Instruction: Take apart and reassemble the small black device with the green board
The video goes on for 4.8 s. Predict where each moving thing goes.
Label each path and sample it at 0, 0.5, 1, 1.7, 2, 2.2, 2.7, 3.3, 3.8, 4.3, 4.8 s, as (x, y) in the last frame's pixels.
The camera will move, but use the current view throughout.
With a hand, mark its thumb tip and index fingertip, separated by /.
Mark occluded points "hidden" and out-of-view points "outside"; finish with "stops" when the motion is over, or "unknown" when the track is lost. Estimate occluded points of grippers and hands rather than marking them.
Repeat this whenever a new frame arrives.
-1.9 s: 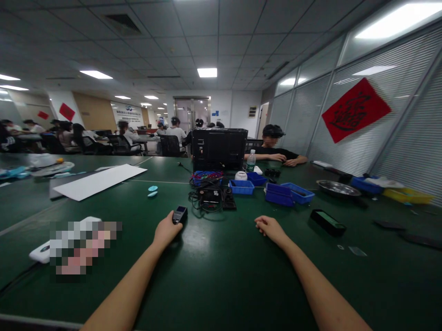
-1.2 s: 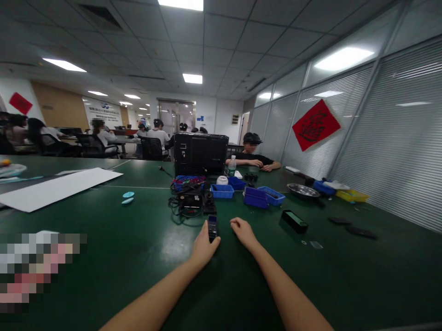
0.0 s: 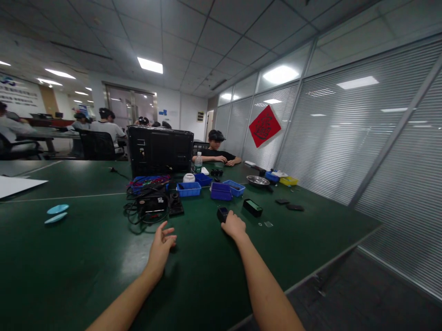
black plastic device casing: (223, 214) (220, 215) (223, 216) (230, 202) (211, 216) (207, 221) (210, 219) (208, 220) (206, 226) (202, 228) (204, 228)
green circuit board with small screen: hidden hidden hidden (226, 217) (226, 217) (226, 217) (226, 217) (226, 217) (225, 217) (222, 219) (218, 220)
left hand: (174, 236)/(167, 222) (174, 236)/(168, 224) (175, 237)/(168, 224) (175, 238)/(170, 225) (175, 238)/(170, 225) (177, 238)/(172, 225) (195, 236)/(194, 224) (192, 234)/(192, 224) (207, 241)/(212, 229) (205, 239)/(209, 237) (204, 239)/(207, 236)
right hand: (223, 224)/(229, 215) (220, 224)/(228, 210) (223, 223)/(230, 219) (227, 208)/(234, 202) (211, 220)/(217, 211) (205, 229)/(213, 214) (212, 230)/(215, 215) (204, 229)/(209, 217) (229, 216)/(232, 221) (224, 221)/(230, 216) (220, 224)/(225, 219)

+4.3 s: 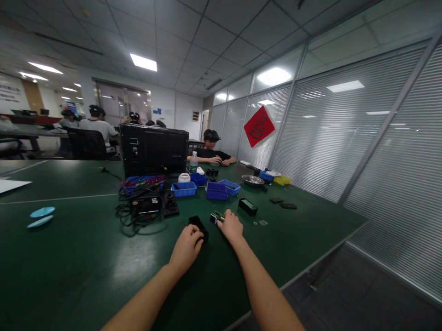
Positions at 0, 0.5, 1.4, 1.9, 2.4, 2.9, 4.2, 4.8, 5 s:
black plastic device casing: (198, 228) (199, 228) (203, 228) (202, 235) (202, 236) (202, 237) (219, 219) (211, 219) (208, 220)
green circuit board with small screen: (218, 219) (214, 220) (214, 216) (212, 209) (202, 224) (202, 226) (220, 216) (212, 219) (204, 223)
left hand: (201, 239)/(205, 237) (200, 239)/(203, 236) (198, 239)/(199, 227) (196, 241)/(188, 216) (196, 240)/(187, 217) (196, 241)/(188, 217) (190, 235)/(185, 218) stops
right hand: (220, 221)/(226, 215) (216, 223)/(221, 219) (215, 222)/(219, 217) (214, 217)/(216, 208) (208, 230)/(205, 220) (209, 232)/(205, 221) (219, 222)/(227, 219) (210, 225)/(218, 218) (209, 227)/(213, 218)

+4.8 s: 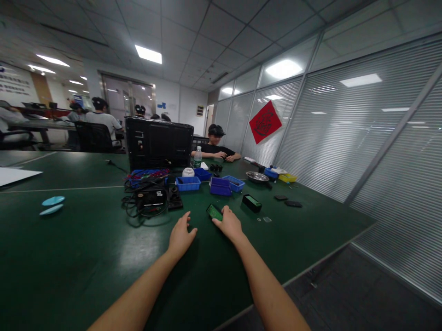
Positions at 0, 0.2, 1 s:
black plastic device casing: (215, 214) (211, 215) (189, 223)
left hand: (194, 229)/(189, 212) (194, 229)/(189, 213) (183, 225)/(184, 218)
right hand: (214, 220)/(221, 213) (213, 222)/(217, 213) (189, 236)/(189, 216)

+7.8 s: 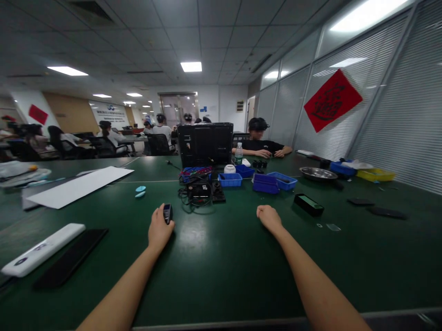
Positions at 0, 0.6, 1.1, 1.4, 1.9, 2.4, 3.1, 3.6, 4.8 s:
black plastic device casing: (167, 214) (150, 217) (149, 216) (148, 212) (148, 213) (149, 212) (167, 215) hidden (258, 210)
left hand: (170, 220)/(163, 205) (136, 209)/(137, 212) (142, 209)/(142, 212) (155, 209)/(142, 208) (155, 214)/(139, 208) (156, 213)/(141, 207) (172, 219)/(159, 212) unknown
right hand: (261, 213)/(257, 218) (271, 213)/(267, 216) (268, 213)/(264, 216) (267, 211)/(263, 214) (268, 210)/(263, 213) (268, 210)/(264, 213) (267, 212)/(263, 215) (261, 214)/(257, 217) (257, 205)/(263, 208)

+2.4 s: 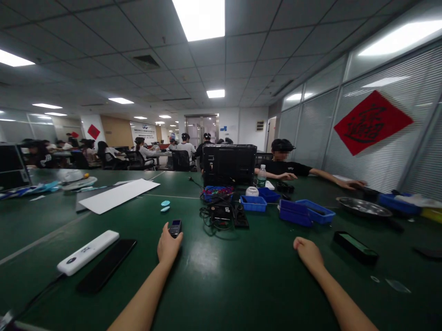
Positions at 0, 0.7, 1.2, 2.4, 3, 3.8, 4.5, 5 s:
black plastic device casing: (175, 230) (191, 235) hidden (289, 244) (291, 245) (295, 244) (321, 228) (277, 240)
left hand: (181, 231)/(168, 223) (195, 241)/(183, 230) unknown
right hand: (301, 246)/(296, 250) (300, 249)/(295, 252) (293, 251)/(288, 253) (288, 239)/(295, 243) (291, 252)/(299, 251) (291, 247)/(301, 246) (315, 232)/(322, 231) (287, 239)/(275, 239)

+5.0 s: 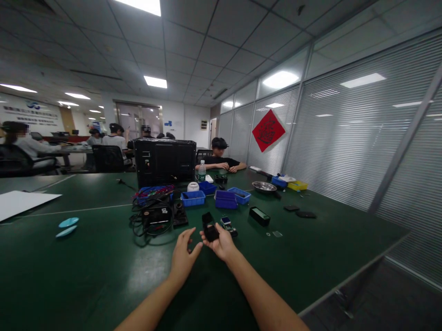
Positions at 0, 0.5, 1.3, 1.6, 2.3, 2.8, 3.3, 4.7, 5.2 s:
black plastic device casing: (210, 227) (203, 238) (207, 239) (207, 239) (208, 240) (210, 239) (207, 246) stops
green circuit board with small screen: (229, 227) (229, 227) (226, 227) (227, 227) (222, 229) (223, 228) (219, 228) (207, 239) (206, 239)
left hand: (199, 244)/(196, 231) (204, 251)/(205, 241) (207, 255)/(209, 244) (206, 253)/(208, 244) (208, 255)/(212, 245) (199, 247)/(198, 230) (202, 254)/(197, 226) (203, 253)/(196, 226) (197, 247)/(192, 228)
right hand: (217, 224)/(208, 227) (236, 216)/(233, 220) (229, 232)/(233, 226) (230, 228)/(233, 229) (222, 234)/(228, 231) (226, 237)/(227, 231) (223, 234)/(224, 226) (214, 246)/(210, 234) (212, 250)/(209, 234)

